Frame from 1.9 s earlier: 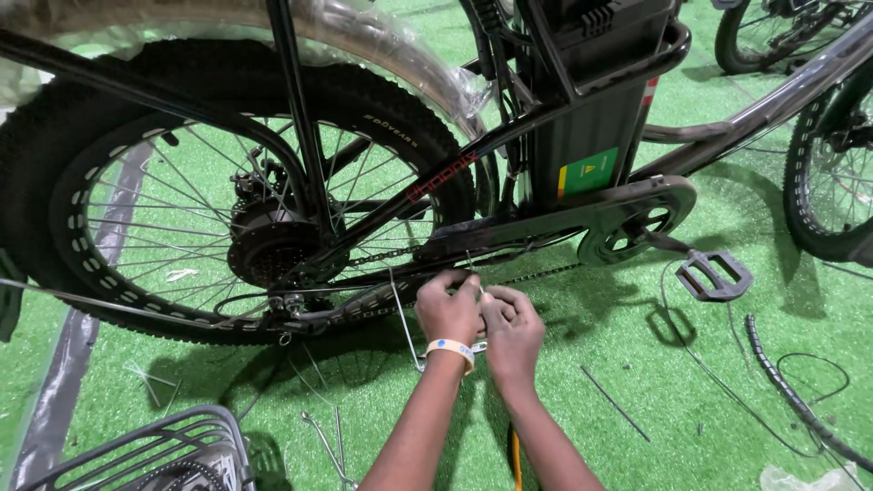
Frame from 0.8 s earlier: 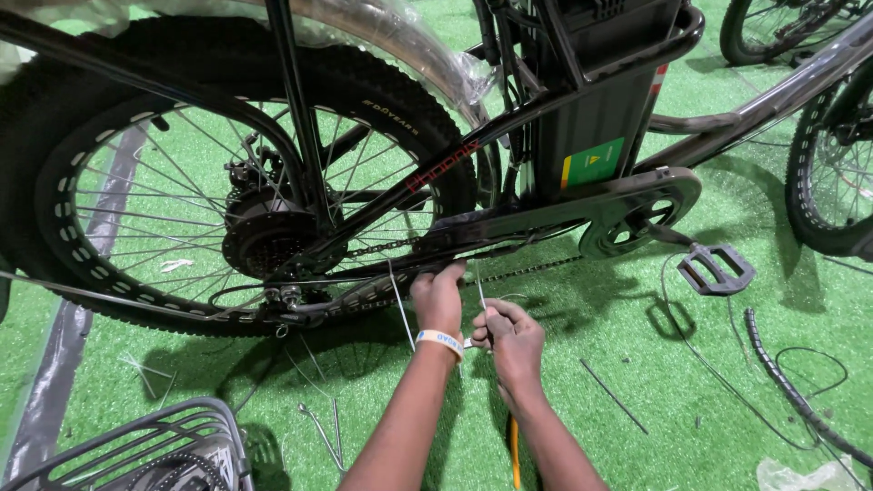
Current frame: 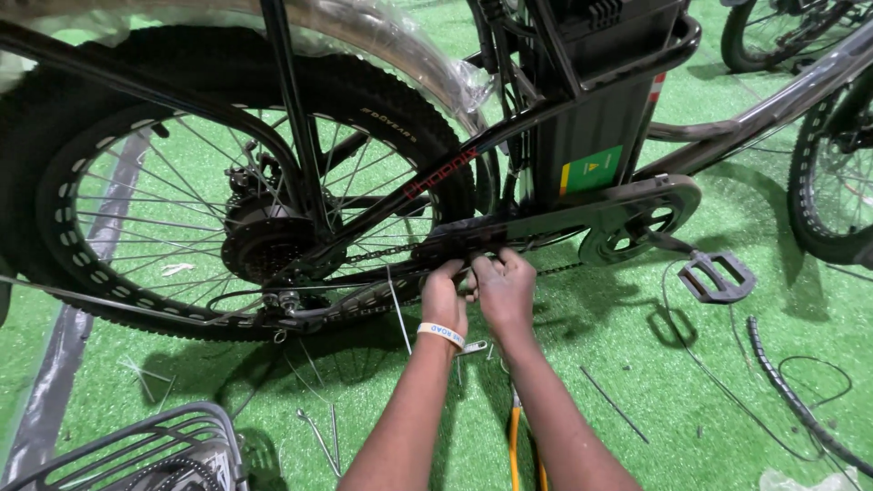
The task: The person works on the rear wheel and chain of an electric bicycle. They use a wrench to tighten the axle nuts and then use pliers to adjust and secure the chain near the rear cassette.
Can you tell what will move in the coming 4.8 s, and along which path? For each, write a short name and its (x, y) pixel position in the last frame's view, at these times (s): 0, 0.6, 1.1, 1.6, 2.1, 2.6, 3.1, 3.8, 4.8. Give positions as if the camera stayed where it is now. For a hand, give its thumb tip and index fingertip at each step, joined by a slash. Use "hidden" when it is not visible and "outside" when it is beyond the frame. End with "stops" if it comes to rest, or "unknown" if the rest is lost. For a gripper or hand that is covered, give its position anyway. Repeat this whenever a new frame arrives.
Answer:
left hand: (462, 256)/(459, 255) (469, 274)/(464, 277) (467, 272)/(465, 272) (467, 275)/(468, 268) (467, 279)/(467, 271) (467, 284)/(466, 275) (464, 282)/(465, 274) (458, 282)/(460, 275) (458, 291)/(452, 281)
right hand: (478, 265)/(475, 258) (472, 275)/(471, 266) (471, 290)/(474, 279) (476, 304)/(475, 293) (476, 302)/(480, 289) (473, 303)/(478, 290) (473, 301)/(477, 288) (472, 300)/(475, 286) (468, 297)/(486, 296)

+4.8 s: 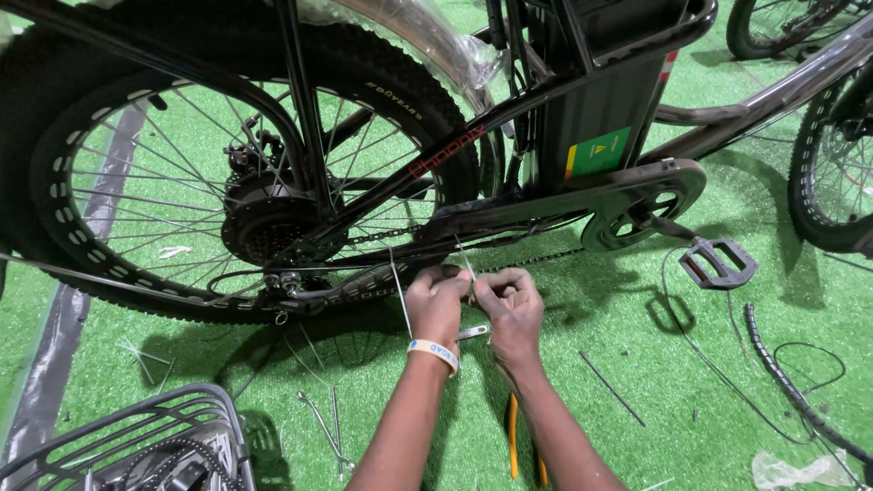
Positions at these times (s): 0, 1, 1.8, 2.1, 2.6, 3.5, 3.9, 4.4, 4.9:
white zip tie: (468, 265) (473, 264) (477, 257) (475, 255) (481, 265) (479, 249) (479, 245) (486, 247) (494, 269)
left hand: (465, 275)/(458, 265) (469, 272)/(465, 258) (461, 261)/(454, 255) (460, 261)/(461, 259) (466, 260)/(460, 248) (471, 264)/(474, 255) (469, 246)/(460, 244) (482, 258)/(473, 266) (203, 417)/(205, 416)
right hand: (475, 280)/(492, 280) (483, 287)/(495, 272) (486, 283)/(499, 268) (482, 280)/(491, 276) (492, 303)/(499, 299) (487, 270)/(489, 273) (488, 270)/(506, 256) (491, 281)/(507, 262) (293, 426)/(294, 392)

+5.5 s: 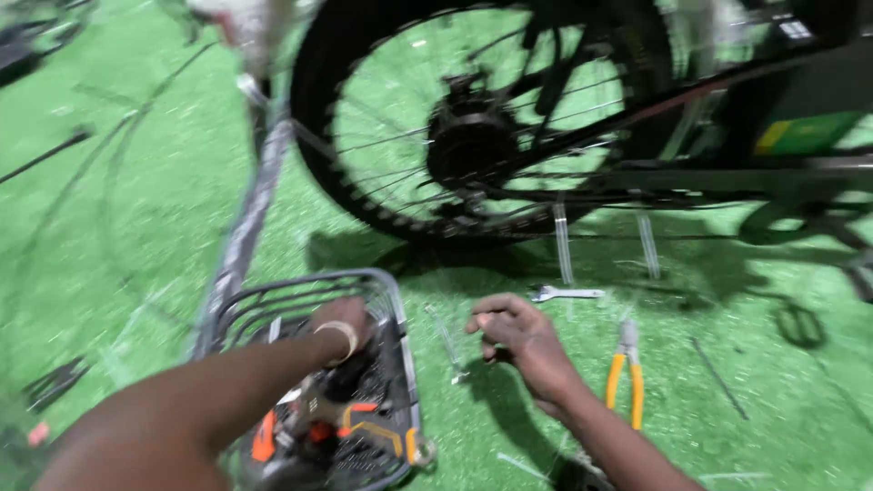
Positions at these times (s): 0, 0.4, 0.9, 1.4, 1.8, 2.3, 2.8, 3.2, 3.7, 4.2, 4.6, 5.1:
white zip tie: hidden hidden (575, 276) (777, 253) (744, 233) (705, 227) (722, 211) (738, 197) stops
left hand: (373, 329)/(355, 323) (361, 311)/(361, 304) (575, 245)/(570, 239) (724, 256)/(729, 249) (718, 222)/(687, 221) (664, 239)/(657, 232) (630, 241)/(639, 249) (705, 233)/(706, 230) (715, 225)/(717, 226) (737, 213)/(742, 209) stops
right hand: (482, 323)/(475, 314) (510, 315)/(505, 307) (560, 290)/(553, 276) (781, 275)/(771, 275) (748, 263)/(732, 261) (733, 234)/(720, 238) (715, 196)/(714, 198) (742, 207)/(743, 201) (744, 220)/(751, 211) (748, 225)/(759, 215) stops

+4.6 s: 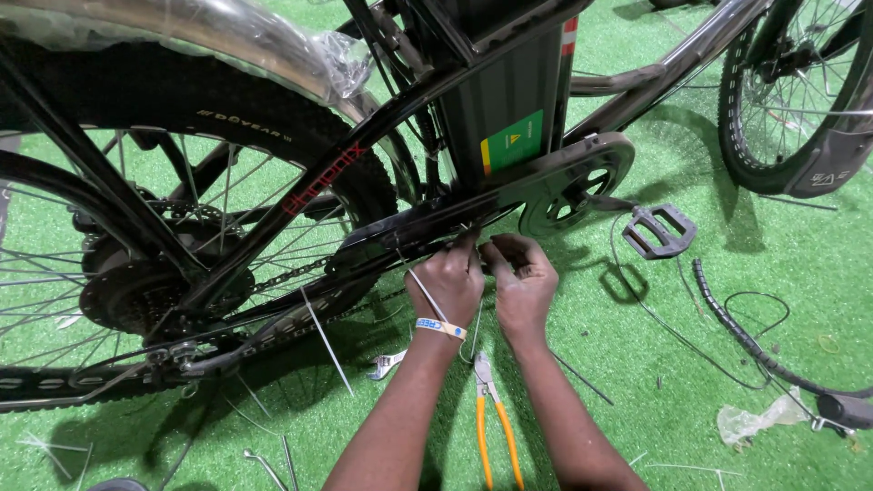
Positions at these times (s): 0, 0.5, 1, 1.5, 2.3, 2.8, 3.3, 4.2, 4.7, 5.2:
white zip tie: (471, 232) (471, 232) (468, 231) (469, 233) (469, 251) (476, 244) (460, 236) (461, 237) (469, 246) (464, 246)
left hand: (472, 247)/(477, 239) (472, 246)/(476, 237) (471, 250)/(475, 241) (473, 253)/(468, 259) (456, 262)/(456, 249) (470, 262)/(472, 251) (442, 260)/(437, 262) (443, 253)/(437, 272) (446, 253)/(439, 274) (442, 267)/(443, 278)
right hand: (487, 247)/(497, 237) (485, 248)/(495, 242) (479, 245)/(490, 238) (483, 242)/(491, 235) (485, 273)/(485, 276) (489, 245)/(495, 232) (471, 259)/(474, 231) (484, 263)/(485, 268) (489, 281)/(488, 284) (485, 224)/(486, 219)

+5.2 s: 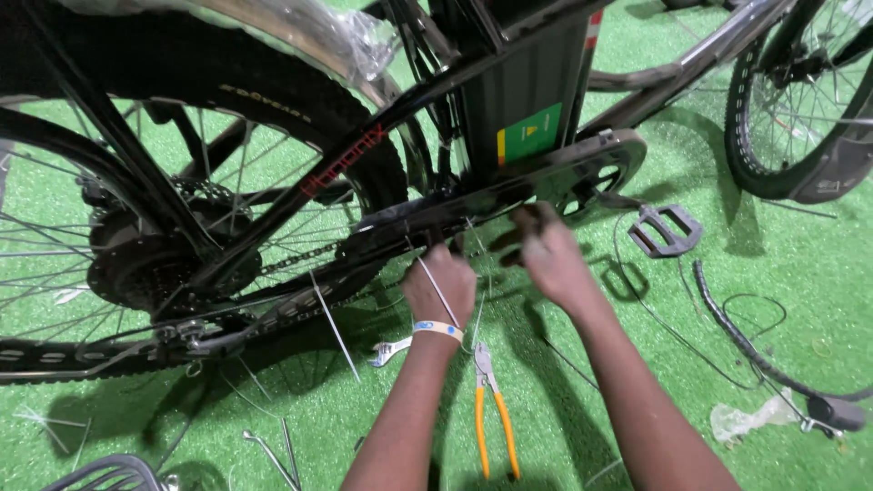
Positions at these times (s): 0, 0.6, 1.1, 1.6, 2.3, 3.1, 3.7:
orange-handled cutting pliers: (490, 400) (490, 400) (490, 400) (454, 403) (366, 405) (324, 339) (330, 325)
white zip tie: (480, 243) (472, 227) (501, 253) stops
left hand: (454, 263)/(454, 274) (451, 264)/(457, 272) (465, 370)/(465, 318) (446, 394)/(446, 387) (344, 399)/(359, 386) (305, 341)/(305, 328) (302, 344)/(310, 333)
right hand: (503, 222)/(503, 217) (493, 232)/(482, 228) (484, 427)/(508, 401) (458, 439)/(469, 411) (353, 456)/(356, 420) (316, 383)/(328, 343) (323, 368)/(345, 325)

